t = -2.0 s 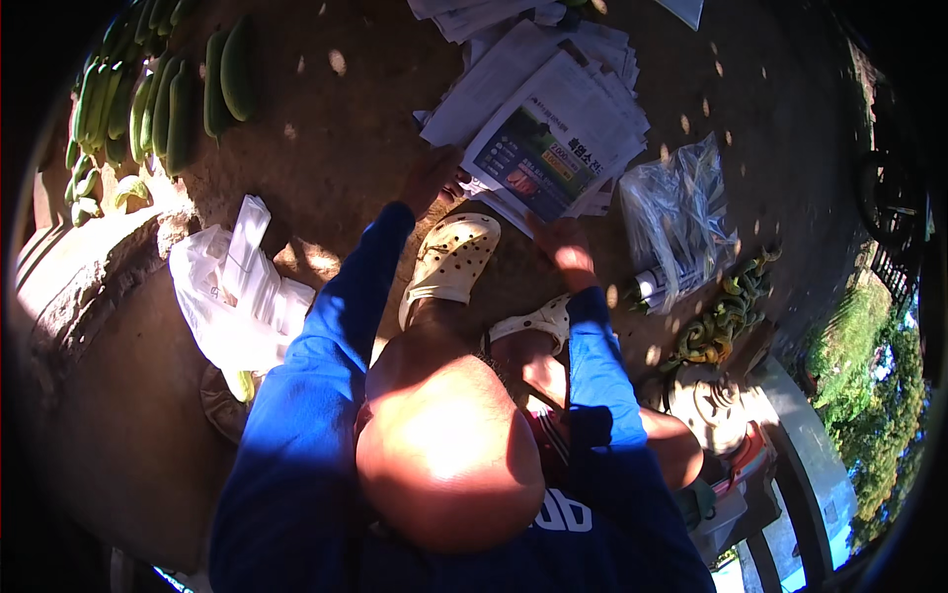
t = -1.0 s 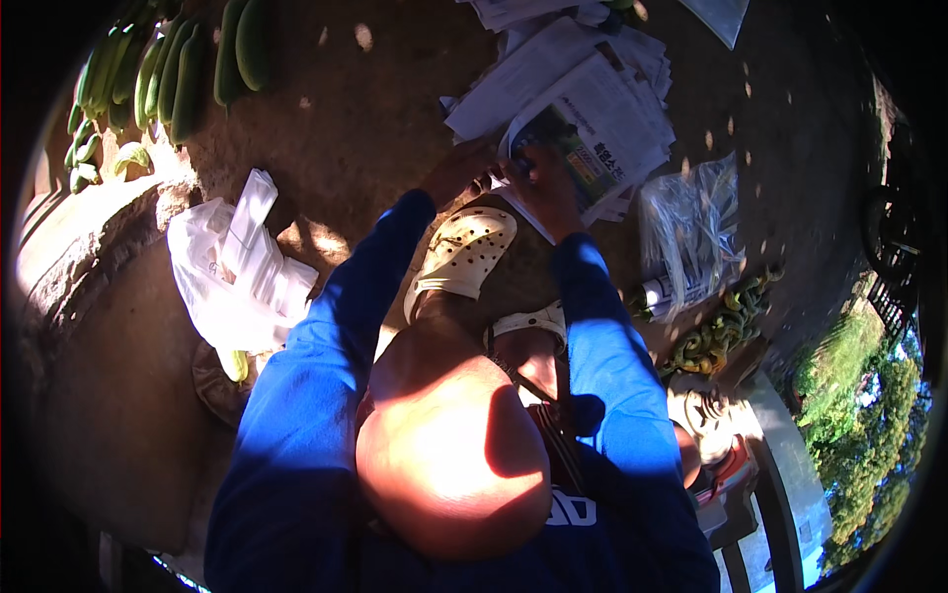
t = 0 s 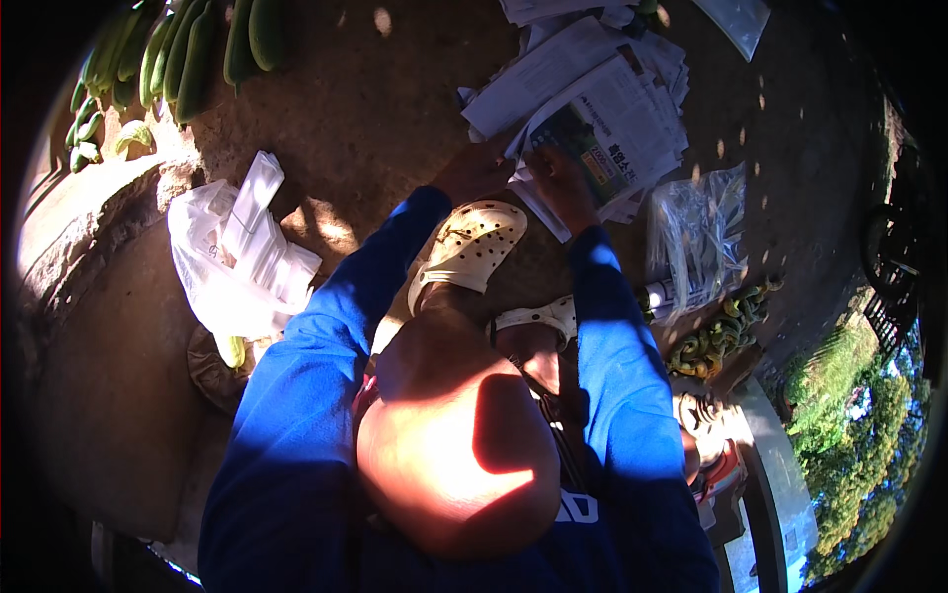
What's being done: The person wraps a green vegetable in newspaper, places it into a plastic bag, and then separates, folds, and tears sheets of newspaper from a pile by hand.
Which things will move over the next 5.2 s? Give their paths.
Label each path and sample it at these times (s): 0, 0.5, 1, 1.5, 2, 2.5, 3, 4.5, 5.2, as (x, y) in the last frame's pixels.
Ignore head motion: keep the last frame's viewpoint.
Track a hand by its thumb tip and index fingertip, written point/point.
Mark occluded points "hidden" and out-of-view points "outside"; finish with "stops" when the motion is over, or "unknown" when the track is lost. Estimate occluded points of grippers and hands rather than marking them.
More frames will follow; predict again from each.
left hand: (513, 167)/(518, 130) (525, 171)/(524, 165) (512, 148)/(519, 169) (554, 206)/(550, 199) (556, 179)/(563, 183) (551, 192)/(555, 186) (553, 186)/(554, 183) (547, 188)/(551, 184) (532, 165)/(530, 158)
right hand: (525, 161)/(530, 161) (543, 157)/(547, 156) (574, 226)/(569, 222) (574, 217)/(570, 215) (579, 191)/(561, 186) (572, 192)/(557, 191) (572, 191)/(554, 189) (561, 192)/(546, 196) (570, 205)/(559, 194)

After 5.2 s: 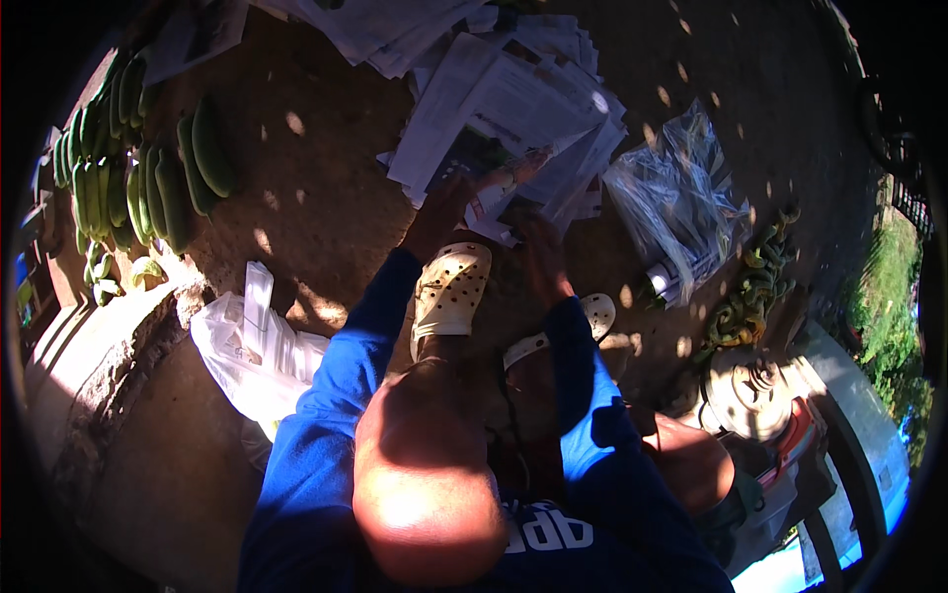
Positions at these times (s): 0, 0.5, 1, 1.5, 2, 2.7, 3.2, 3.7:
multi-page newspaper with colour advert cover: (511, 148) (480, 168) (483, 165) (484, 164) (497, 153) (487, 153) (439, 142) (429, 196)
left hand: (471, 199)/(471, 191) (383, 135)/(385, 117) (427, 165)/(433, 170) (485, 208)/(489, 201) (467, 228)/(466, 187) (411, 124)/(402, 101) (255, 125)/(266, 100) (226, 206)/(246, 197)
right hand: (524, 221)/(513, 214) (546, 233)/(538, 219) (545, 228)/(535, 218) (517, 232)/(499, 205) (501, 209)/(484, 190) (509, 165)/(489, 167) (511, 116)/(508, 103) (484, 141)/(488, 130)

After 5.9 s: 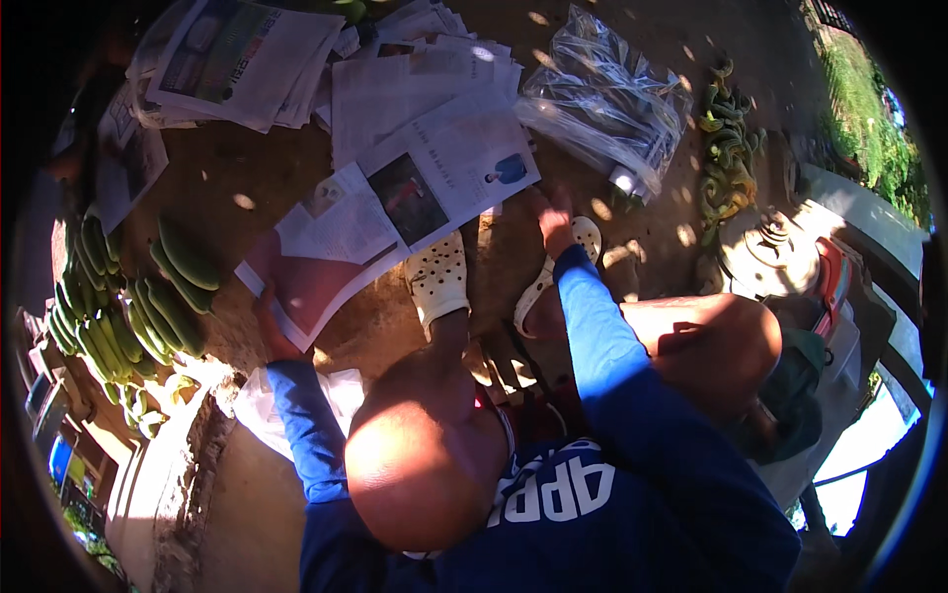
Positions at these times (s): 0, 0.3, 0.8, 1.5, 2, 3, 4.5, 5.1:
multi-page newspaper with colour advert cover: (385, 208) (386, 207) (384, 207) (386, 205) (383, 202) (387, 198) (387, 198) (402, 188)
left hand: (277, 295)/(272, 278) (282, 300)/(273, 282) (284, 287)/(284, 270) (310, 278)/(297, 258) (267, 285)/(250, 277) (511, 165)/(497, 165) (503, 160)/(494, 160) (441, 165)/(438, 176)
right hand: (529, 192)/(533, 180) (499, 198)/(494, 206) (489, 200)/(488, 207) (485, 203)/(482, 208) (513, 177)/(504, 185) (538, 161)/(510, 165) (525, 157)/(511, 162) (522, 169)/(515, 174)

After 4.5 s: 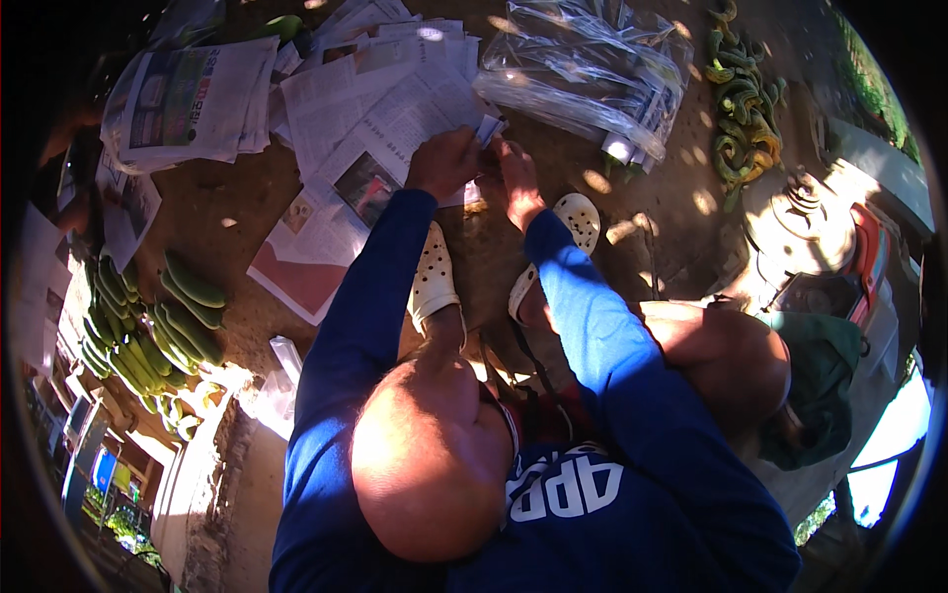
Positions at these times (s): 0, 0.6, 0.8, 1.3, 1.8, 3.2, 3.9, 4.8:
multi-page newspaper with colour advert cover: (358, 202) (367, 192) (367, 183) (359, 201) (361, 206) (347, 204) (361, 200) (335, 230)
left hand: (474, 143)/(466, 144) (392, 165)/(395, 176) (314, 237)/(329, 244) (314, 327)/(325, 324) (321, 333)/(332, 331) (427, 132)/(421, 135) (317, 322)/(326, 322) (317, 318)/(311, 313)
right hand: (499, 136)/(487, 143) (501, 148)/(495, 154) (503, 146)/(494, 150) (508, 145)/(498, 147) (509, 145)/(503, 148) (503, 142)/(496, 142) (512, 146)/(506, 148) (386, 255)/(389, 242)

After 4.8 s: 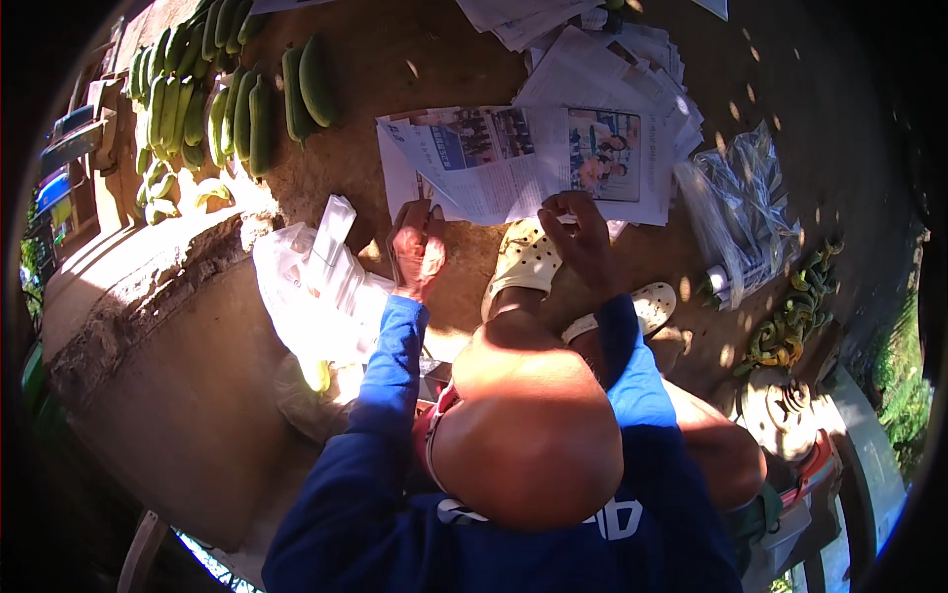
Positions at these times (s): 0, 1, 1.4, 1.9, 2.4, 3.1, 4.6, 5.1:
multi-page newspaper with colour advert cover: (526, 163) (491, 156) (492, 155) (489, 161) (484, 162) (535, 170) (532, 175) (525, 169)
newspaper sheet with green hexagon logo: hidden hidden hidden (495, 75) (495, 75) (495, 75) (550, 59) (546, 52)
left hand: (435, 213)/(432, 205) (469, 198)/(473, 188) (473, 199)/(474, 187) (479, 202)/(477, 188) (438, 200)/(444, 195) (395, 222)/(403, 220) (507, 119)/(507, 94) (507, 125)/(519, 99)
right hand: (547, 218)/(554, 211) (498, 198)/(485, 184) (500, 198)/(489, 187) (491, 200)/(491, 198) (565, 183)/(557, 181) (688, 229)/(679, 223) (585, 238)/(581, 237) (571, 222)/(566, 233)

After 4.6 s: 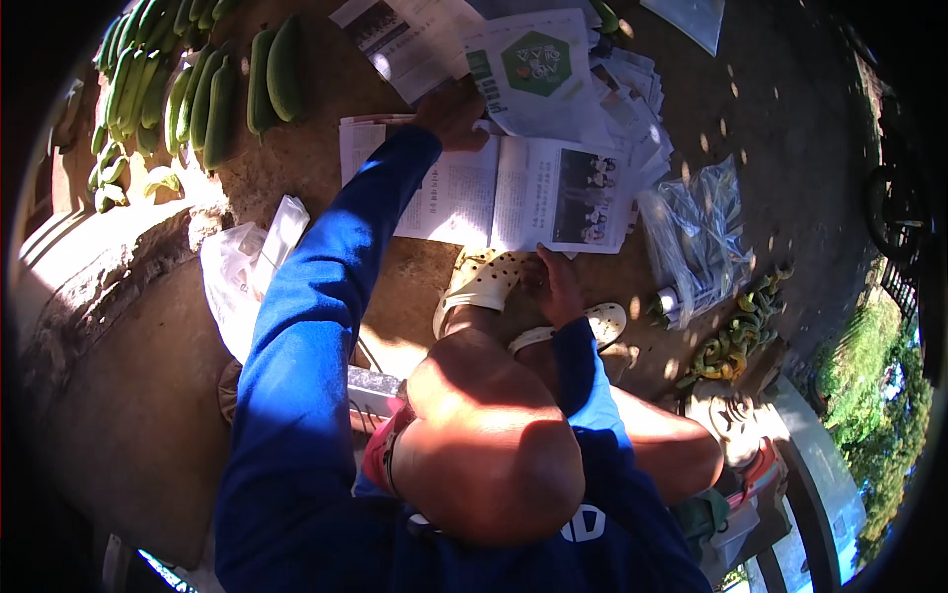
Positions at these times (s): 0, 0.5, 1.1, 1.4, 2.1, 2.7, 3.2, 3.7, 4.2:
newspaper sheet with green hexagon logo: (536, 77) (530, 67) (524, 62) (519, 61) (482, 55) (416, 27) (416, 40) stops
left hand: (477, 131)/(480, 104) (476, 137)/(492, 111) (478, 134)/(495, 109) (472, 142)/(482, 114) (473, 151)/(477, 115) (471, 152)/(479, 117) (466, 149)/(466, 126) (467, 145)/(468, 124) (445, 143)/(448, 127)
right hand: (541, 256)/(537, 254) (529, 240)/(523, 251) (523, 185)/(528, 193) (569, 104)/(582, 99) (540, 45)/(550, 35) (493, 35)/(505, 20) (497, 153)/(500, 118) (498, 150)/(502, 124) (476, 137)/(479, 112)

